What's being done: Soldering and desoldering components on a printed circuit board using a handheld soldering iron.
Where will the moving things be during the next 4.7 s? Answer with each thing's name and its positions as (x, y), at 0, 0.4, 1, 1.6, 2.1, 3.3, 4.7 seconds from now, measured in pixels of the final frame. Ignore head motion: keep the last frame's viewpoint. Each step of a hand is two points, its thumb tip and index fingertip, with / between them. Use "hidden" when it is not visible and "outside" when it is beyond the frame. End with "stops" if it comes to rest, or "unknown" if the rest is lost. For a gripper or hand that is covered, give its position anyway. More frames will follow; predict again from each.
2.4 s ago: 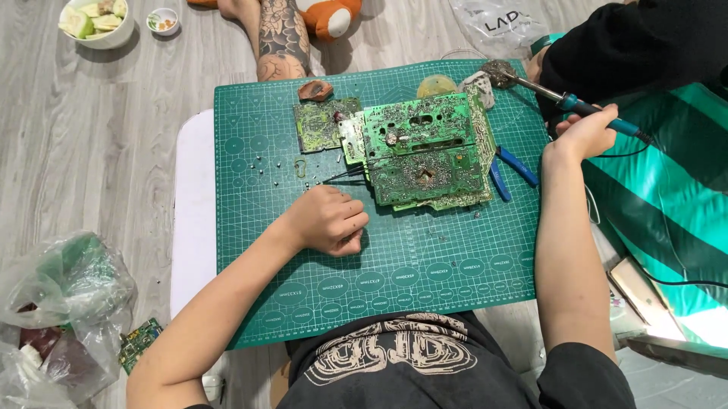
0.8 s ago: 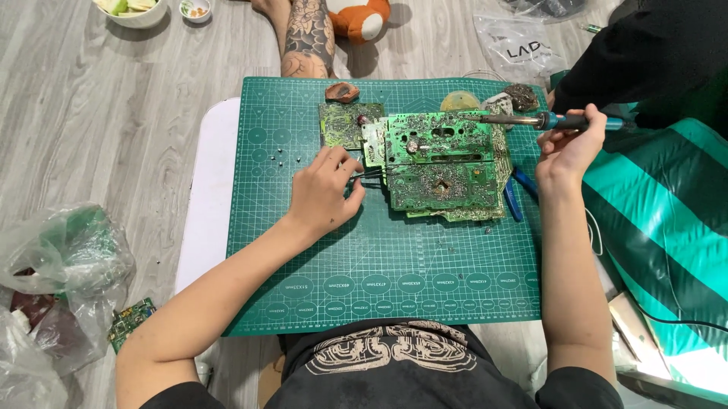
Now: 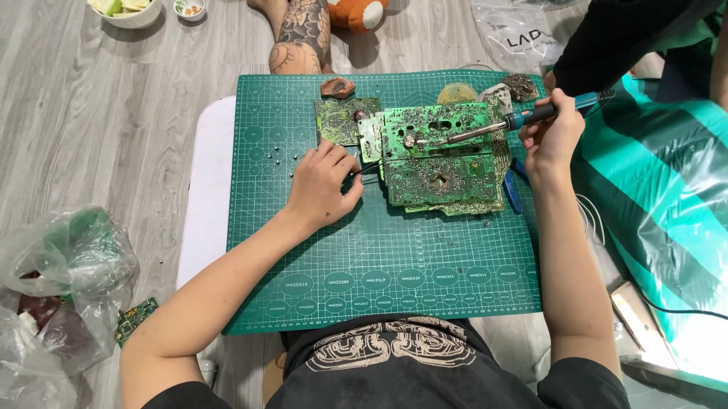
right hand: (562, 90)/(541, 106) (558, 90)/(538, 105) (553, 89)/(535, 104) (551, 90)/(531, 105) (549, 88)/(528, 104) (551, 88)/(533, 102) (545, 83)/(532, 99)

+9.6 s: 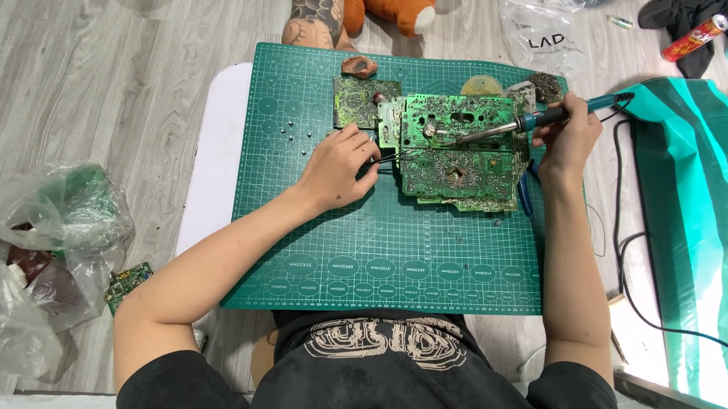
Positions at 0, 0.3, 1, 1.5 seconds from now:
left hand: (375, 163)/(372, 159) (374, 162)/(372, 160) (373, 150)/(374, 141) (272, 362)/(263, 367)

